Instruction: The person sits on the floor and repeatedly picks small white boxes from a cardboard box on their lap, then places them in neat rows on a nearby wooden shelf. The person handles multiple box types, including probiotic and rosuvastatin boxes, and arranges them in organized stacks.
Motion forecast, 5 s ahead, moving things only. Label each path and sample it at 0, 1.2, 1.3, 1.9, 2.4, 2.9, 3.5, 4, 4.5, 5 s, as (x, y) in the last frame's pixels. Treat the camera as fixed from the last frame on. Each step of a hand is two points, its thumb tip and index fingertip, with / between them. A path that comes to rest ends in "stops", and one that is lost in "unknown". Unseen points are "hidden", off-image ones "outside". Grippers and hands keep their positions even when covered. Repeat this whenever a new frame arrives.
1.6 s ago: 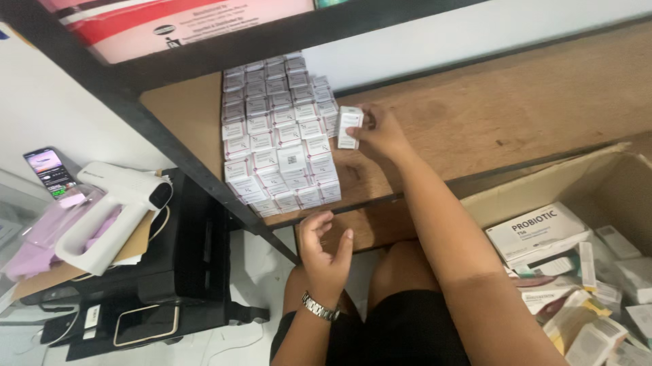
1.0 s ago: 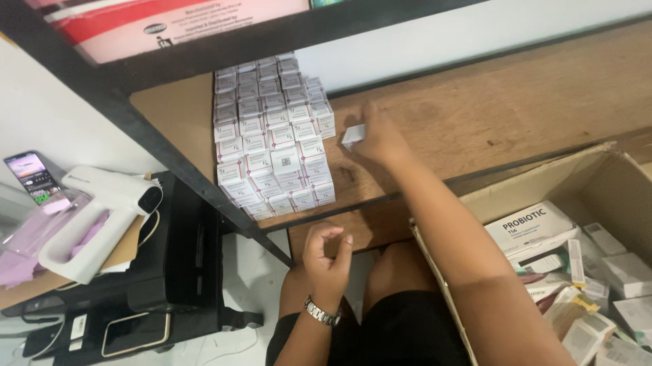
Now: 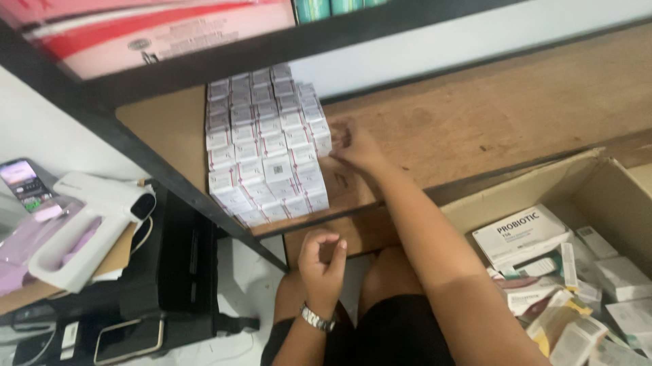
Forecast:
small white Rx box with red trim: hidden hidden hidden hidden (481, 312) (459, 271) (450, 265) (449, 264) (451, 255) (336, 225)
small white Rx box with red trim: hidden hidden hidden hidden hidden hidden (470, 310) (523, 291) (539, 246) (336, 138)
slim white box with yellow end: hidden (446, 259) (448, 256) (457, 236) stops
left hand: (343, 242)/(334, 238) (445, 262)/(419, 238) (445, 262)/(420, 239) (448, 260)/(422, 237) (470, 288)/(460, 264) (461, 260)/(461, 252) (453, 259)/(449, 249) (452, 260)/(444, 247) (457, 274)/(442, 230) (345, 242)/(322, 214)
right hand: (332, 153)/(336, 126) (446, 281)/(447, 252) (431, 268)/(428, 240) (476, 319)/(464, 288) (481, 336)/(477, 291) (465, 315)/(460, 298) (462, 320)/(475, 293) (542, 300)/(524, 267) (552, 254)/(524, 234) (340, 156)/(344, 129)

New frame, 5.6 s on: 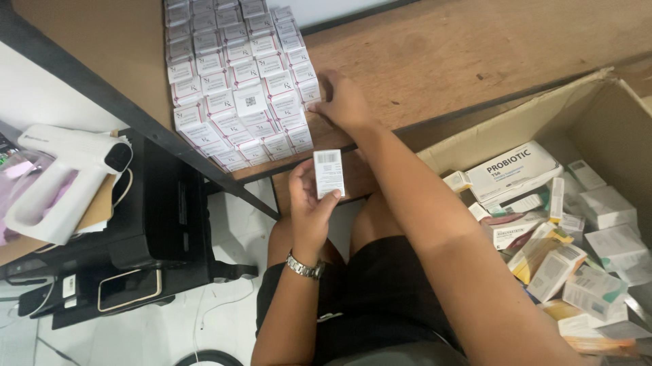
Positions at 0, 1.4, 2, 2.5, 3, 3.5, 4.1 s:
small white Rx box with red trim: (329, 174) (309, 105) hidden hidden hidden hidden hidden
small white Rx box with loose flap: hidden hidden hidden hidden hidden (549, 203) (451, 233)
left hand: (338, 190)/(315, 159) (347, 182)/(330, 164) (422, 198)/(425, 195) (446, 243)/(453, 232) (454, 242)/(456, 229) (468, 243)/(450, 194) (463, 236)/(457, 212)
right hand: (312, 106)/(319, 74) (315, 120)/(317, 97) (431, 184)/(430, 176) (460, 257)/(465, 234) (557, 209)/(560, 200) (541, 220)/(568, 198) (599, 241)/(637, 231)

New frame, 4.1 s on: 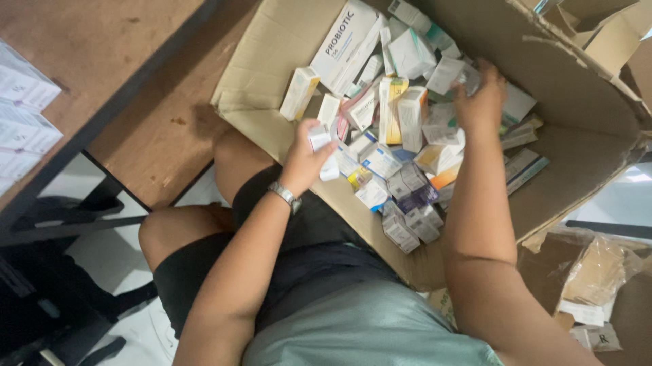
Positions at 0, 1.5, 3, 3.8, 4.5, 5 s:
small white Rx box with loose flap: (323, 147) (319, 140) stops
white and orange medicine box: (413, 119) (336, 52) (323, 68) stops
white and yellow medicine box: (391, 110) (402, 20) (404, 29) stops
white and teal medicine box: (442, 122) (387, 67) stops
left hand: (334, 144)/(318, 122) (325, 140)/(311, 121) (319, 131)/(305, 114) (316, 125)/(314, 116) stops
right hand: (453, 85)/(478, 59) (423, 44)/(418, 43) (333, 168)/(337, 131) (331, 158)/(335, 141) (333, 154)/(331, 147) (333, 155)/(333, 147)

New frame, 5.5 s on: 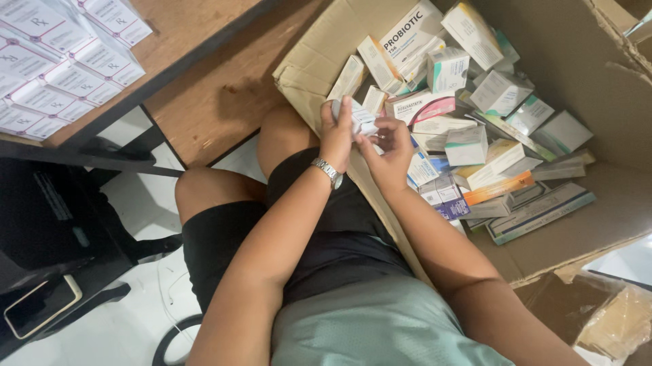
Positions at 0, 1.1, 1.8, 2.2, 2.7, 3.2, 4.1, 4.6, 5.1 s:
left hand: (346, 99)/(345, 101) (326, 95)/(345, 100) (328, 96)/(344, 101) (329, 99)/(344, 101) (338, 97)/(341, 100) (353, 115)/(343, 103) (348, 115)/(343, 105) stops
right hand: (357, 140)/(377, 125) (353, 142)/(365, 124) (357, 136)/(365, 126) (357, 135)/(365, 124) (362, 137)/(364, 125) (365, 139)/(371, 131) (363, 137)/(368, 132) (363, 137)/(370, 131) (360, 139)/(366, 126)

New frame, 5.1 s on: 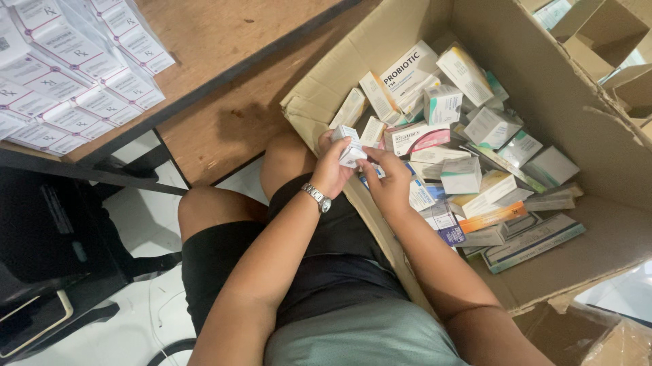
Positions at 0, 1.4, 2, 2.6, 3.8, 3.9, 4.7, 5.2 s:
small white Rx box with loose flap: (348, 146) (348, 147) (351, 154) (350, 147) (360, 158) (364, 162) (378, 174) (370, 168)
small white Rx box with red trim: hidden hidden hidden hidden (416, 200) (414, 188) (400, 188) (393, 177)
small white and blue box: (420, 193) (420, 193) (420, 193) (395, 188) (407, 168) hidden hidden hidden
left hand: (346, 138)/(341, 128) (347, 138)/(342, 130) (354, 148)/(346, 135) (354, 150)/(343, 128) (355, 161)/(360, 141) (357, 166)/(370, 154) (392, 187)/(387, 161) (384, 176)/(386, 155)
right hand: (360, 163)/(365, 151) (353, 154)/(359, 147) (387, 153)/(381, 156) (397, 211)/(395, 179) (419, 219)/(412, 178) (418, 211)/(412, 167) (409, 195)/(406, 157) (411, 232)/(431, 207)

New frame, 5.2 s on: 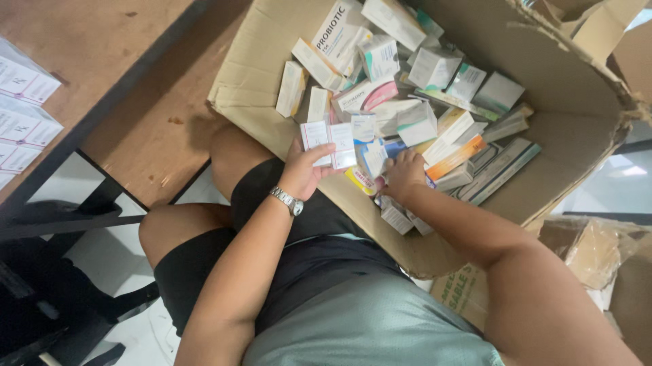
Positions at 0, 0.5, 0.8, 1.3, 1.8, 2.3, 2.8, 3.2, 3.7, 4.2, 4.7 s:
small white Rx box with loose flap: (316, 141) (311, 136) (305, 137) (303, 141) (281, 133) (124, 165) (73, 201) (67, 199) (72, 189) (68, 192) (55, 185)
small white Rx box with red trim: (342, 145) (338, 138) (332, 138) (329, 142) (311, 131) (157, 144) (108, 173) (102, 170) (88, 117) (51, 78) (19, 85)
small white Rx box with red trim: hidden hidden hidden (345, 171) (346, 159) (209, 71) outside outside stops
left hand: (332, 146)/(331, 124) (326, 143)/(329, 123) (321, 141)/(327, 125) (318, 143)/(326, 126) (293, 136)/(296, 118) (140, 163)/(138, 135) (90, 195)/(80, 166) (84, 194)/(68, 168) (95, 184)/(58, 166) (86, 190)/(40, 179) (82, 181)/(24, 164)
right hand: (380, 194)/(395, 164) (378, 178)/(379, 144) (364, 160)/(357, 120) (358, 186)/(340, 147) (354, 176)/(344, 151) (246, 97)/(217, 65) (39, 107)/outside (47, 122)/outside (106, 137)/(74, 93) (74, 100)/(31, 44) (63, 108)/outside

